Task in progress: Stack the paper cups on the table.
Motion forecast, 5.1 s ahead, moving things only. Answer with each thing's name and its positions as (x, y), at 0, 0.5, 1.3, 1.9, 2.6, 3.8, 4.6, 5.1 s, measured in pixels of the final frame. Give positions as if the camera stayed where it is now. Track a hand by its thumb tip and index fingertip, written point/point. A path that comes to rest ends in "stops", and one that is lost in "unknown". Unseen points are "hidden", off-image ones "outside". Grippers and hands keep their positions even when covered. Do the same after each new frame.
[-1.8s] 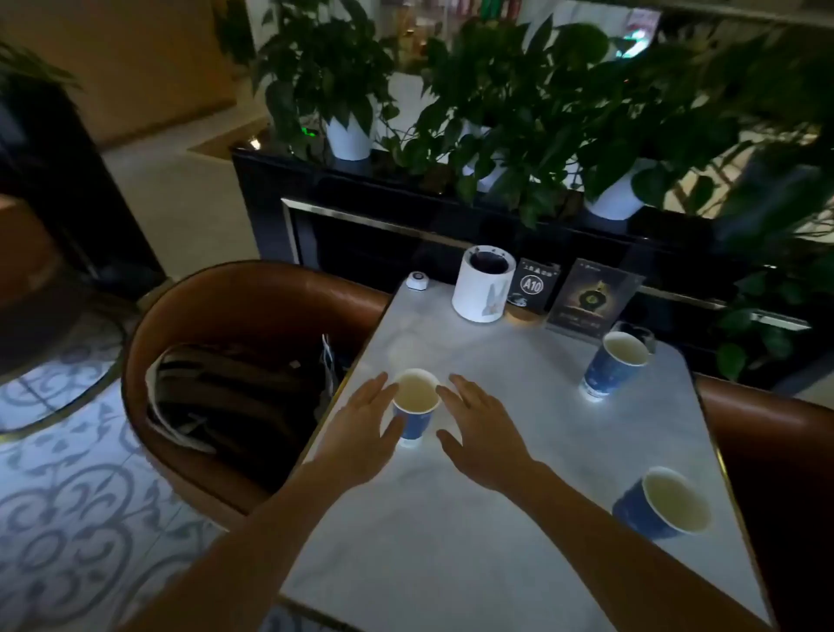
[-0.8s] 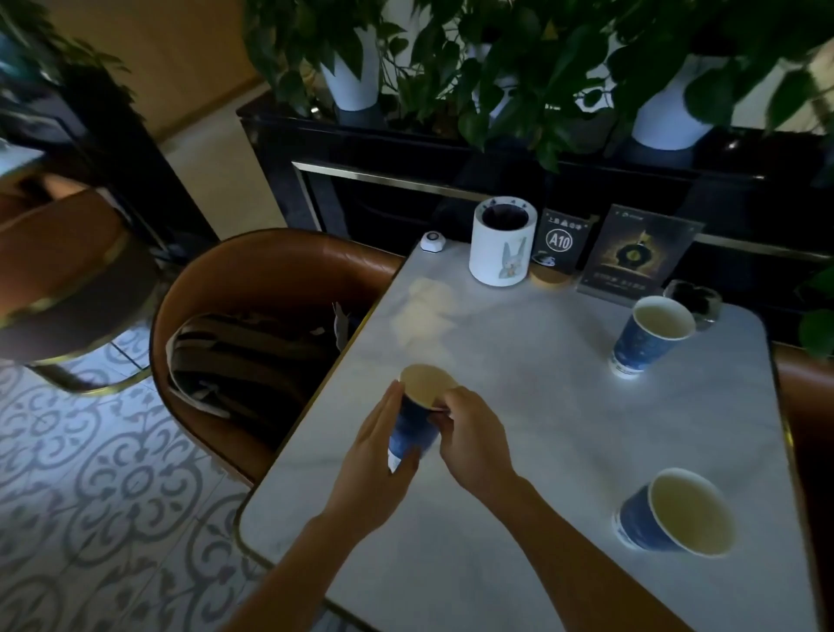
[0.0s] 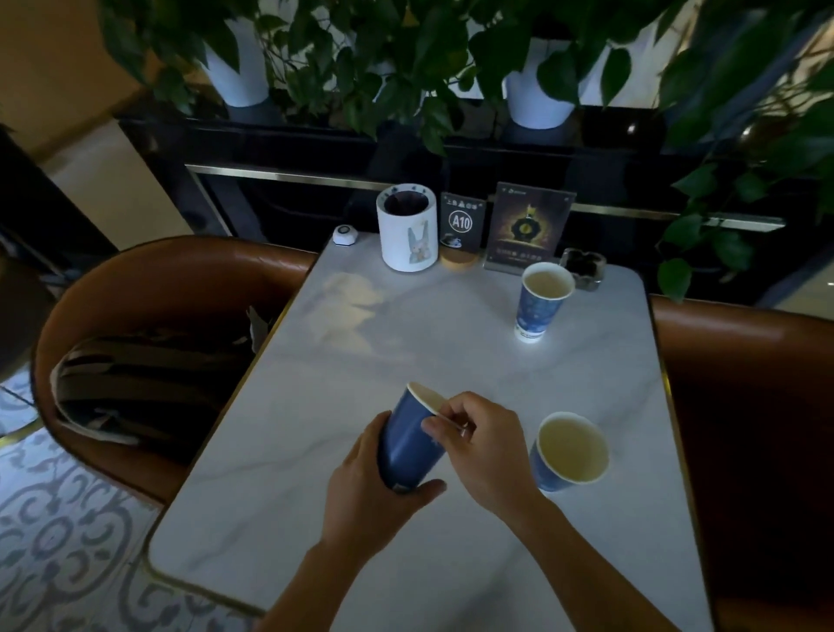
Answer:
blue paper cup: (412, 439) (422, 457) (426, 494) (452, 518) (460, 517) (435, 445) (432, 454) (431, 491)
blue paper cup: (567, 453) (567, 453) (566, 446) (529, 466) (485, 472) (456, 419) (454, 427) (456, 459)
blue paper cup: (541, 301) (541, 301) (541, 301) (541, 301) (541, 301) (541, 301) (518, 321) (512, 395)
left hand: (451, 485)/(399, 416) (441, 506)/(405, 445) (445, 541)/(417, 479) (466, 578)/(441, 499) (484, 577)/(458, 490) (456, 491)/(426, 435) (449, 502)/(418, 441) (449, 546)/(415, 473)
right hand: (422, 416)/(441, 424) (543, 406)/(547, 384) (578, 425)/(598, 385) (554, 422)/(554, 407) (474, 460)/(473, 443) (517, 289)/(529, 250) (521, 297)/(532, 271) (544, 360)/(541, 328)

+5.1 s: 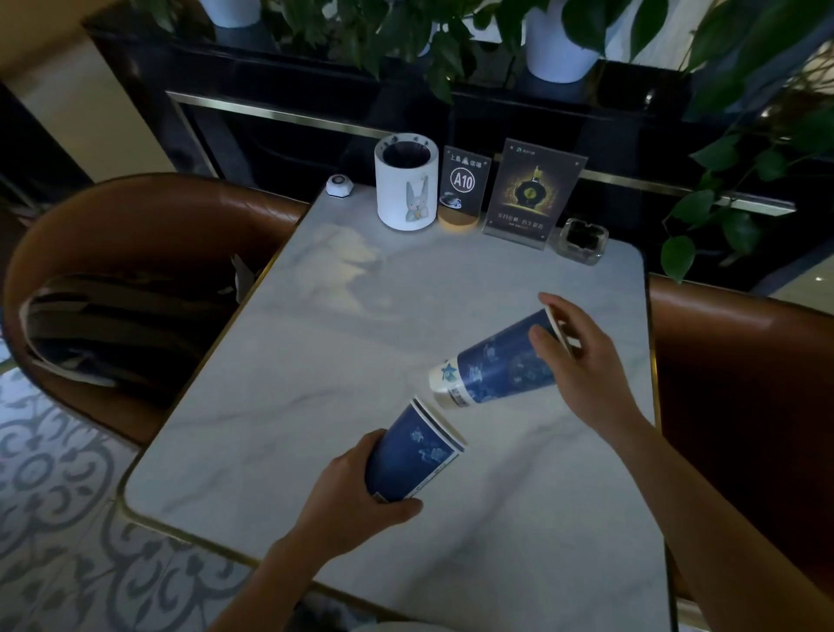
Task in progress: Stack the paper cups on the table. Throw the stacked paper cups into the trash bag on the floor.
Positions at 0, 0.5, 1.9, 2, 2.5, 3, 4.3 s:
blue paper cup: (412, 452) (416, 463) (414, 627) outside outside outside outside
blue paper cup: (439, 422) (447, 433) (470, 583) outside outside outside outside
blue paper cup: (502, 362) (487, 413) (480, 579) outside outside outside outside
left hand: (425, 505)/(396, 433) (428, 520)/(399, 440) outside/(421, 584) outside outside outside outside
right hand: (539, 329)/(539, 296) (503, 380)/(499, 351) (499, 605)/(491, 609) outside outside outside outside

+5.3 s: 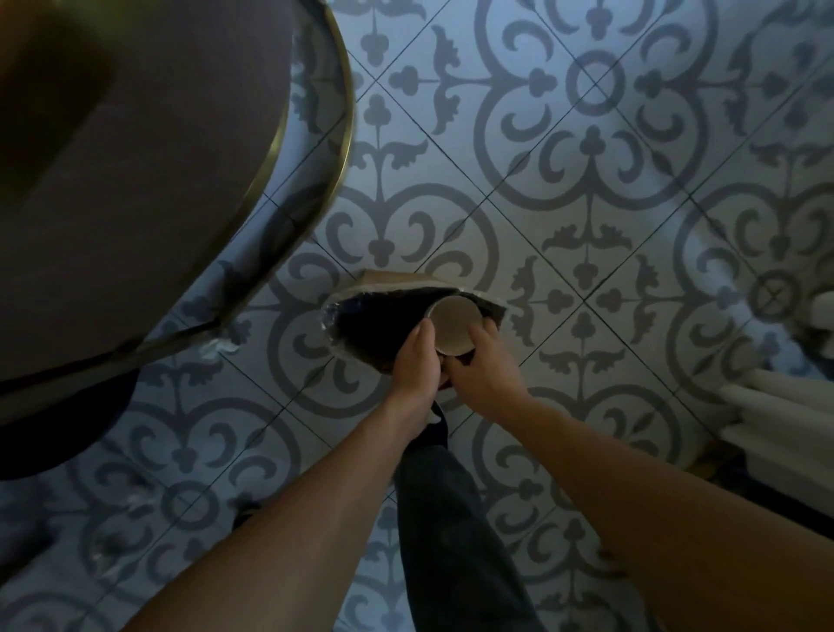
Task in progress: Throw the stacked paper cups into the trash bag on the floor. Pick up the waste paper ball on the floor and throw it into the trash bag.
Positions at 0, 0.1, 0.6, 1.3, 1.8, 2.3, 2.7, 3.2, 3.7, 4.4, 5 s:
crumpled white paper ball: (219, 347) (219, 347) (219, 347) (219, 347) (219, 347) (219, 347) (219, 347) (227, 355) (187, 370) (167, 407) (131, 471)
crumpled white paper ball: (138, 496) (138, 496) (138, 496) (138, 496) (138, 496) (138, 496) (138, 496) (138, 496) (145, 492) (139, 483) (145, 476)
left hand: (430, 318)/(441, 316) (427, 328)/(439, 322) (280, 462)/(283, 434) outside (71, 536)/(56, 502) (81, 453)/(60, 427) (121, 471)/(101, 449) (110, 499)/(96, 483) (157, 501)/(136, 480) (131, 480)/(135, 477) (105, 467)/(138, 458)
right hand: (449, 356)/(455, 323) (453, 360)/(455, 333) (389, 431)/(392, 401) outside/(79, 568) (163, 479)/(135, 433) (171, 387)/(139, 361) (211, 368)/(188, 358) (223, 369)/(221, 354) (196, 379)/(173, 384) (166, 419)/(144, 415) (122, 488)/(104, 486)

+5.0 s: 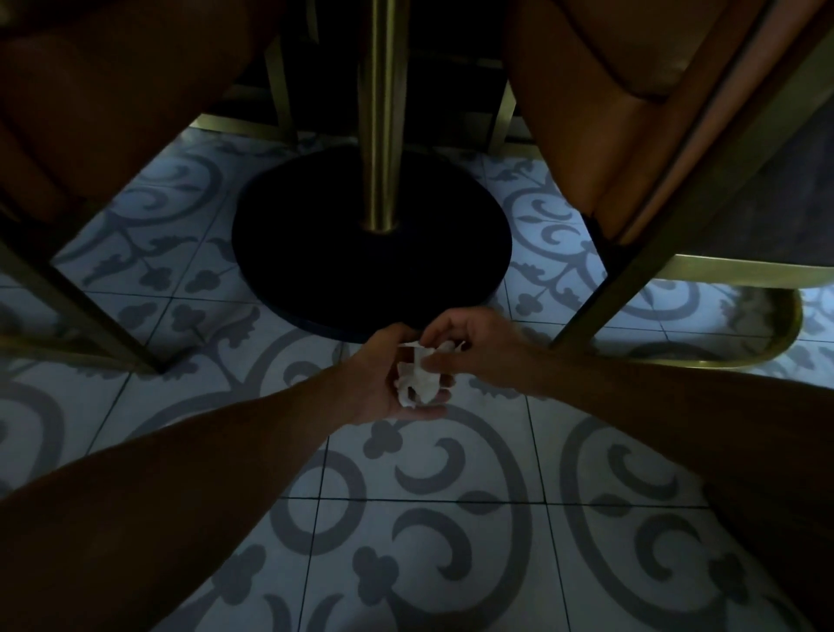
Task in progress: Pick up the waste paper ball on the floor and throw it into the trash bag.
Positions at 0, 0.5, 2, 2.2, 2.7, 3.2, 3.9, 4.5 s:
crumpled white paper ball: (422, 369) (395, 379) hidden hidden hidden hidden hidden outside
crumpled white paper ball: (412, 391) (389, 392) hidden hidden hidden hidden hidden outside
left hand: (420, 338)/(448, 365) (410, 332)/(418, 359) outside outside unknown
right hand: (425, 366)/(424, 344) (407, 366)/(399, 354) (181, 465)/(157, 473) (114, 481)/(54, 476) unknown

